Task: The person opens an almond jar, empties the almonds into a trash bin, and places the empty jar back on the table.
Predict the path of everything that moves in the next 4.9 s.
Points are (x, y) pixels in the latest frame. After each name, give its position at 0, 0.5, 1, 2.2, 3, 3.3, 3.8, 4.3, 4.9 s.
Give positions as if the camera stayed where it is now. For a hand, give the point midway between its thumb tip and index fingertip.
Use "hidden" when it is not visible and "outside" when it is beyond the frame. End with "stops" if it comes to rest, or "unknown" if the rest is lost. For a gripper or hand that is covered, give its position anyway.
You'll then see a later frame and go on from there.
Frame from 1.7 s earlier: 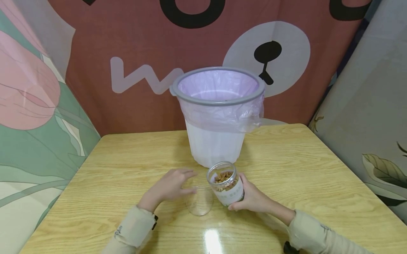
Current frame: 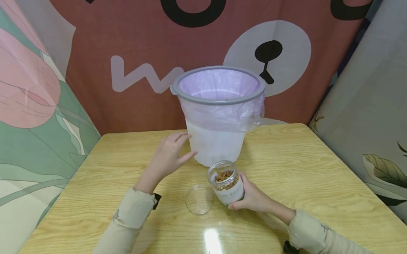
clear plastic almond jar: (226, 184) (226, 184) (226, 184) (226, 183) (226, 183) (226, 182) (226, 183) (233, 181) (257, 170)
left hand: (195, 144) (191, 126) (188, 115) (193, 98) stops
right hand: (231, 189) (231, 189) (231, 189) (230, 188) (231, 187) (231, 187) (231, 188) (238, 188) (261, 176)

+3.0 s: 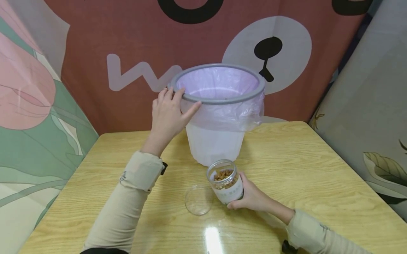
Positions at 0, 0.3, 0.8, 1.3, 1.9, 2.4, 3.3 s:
clear plastic almond jar: (225, 183) (225, 182) (226, 183) (233, 182) (256, 171) (282, 134) (295, 93)
right hand: (231, 187) (231, 187) (230, 189) (237, 188) (261, 177) (285, 143) (300, 98)

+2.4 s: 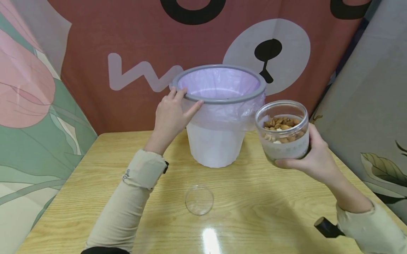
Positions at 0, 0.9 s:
clear plastic almond jar: (284, 133) (296, 93)
right hand: (287, 142) (302, 98)

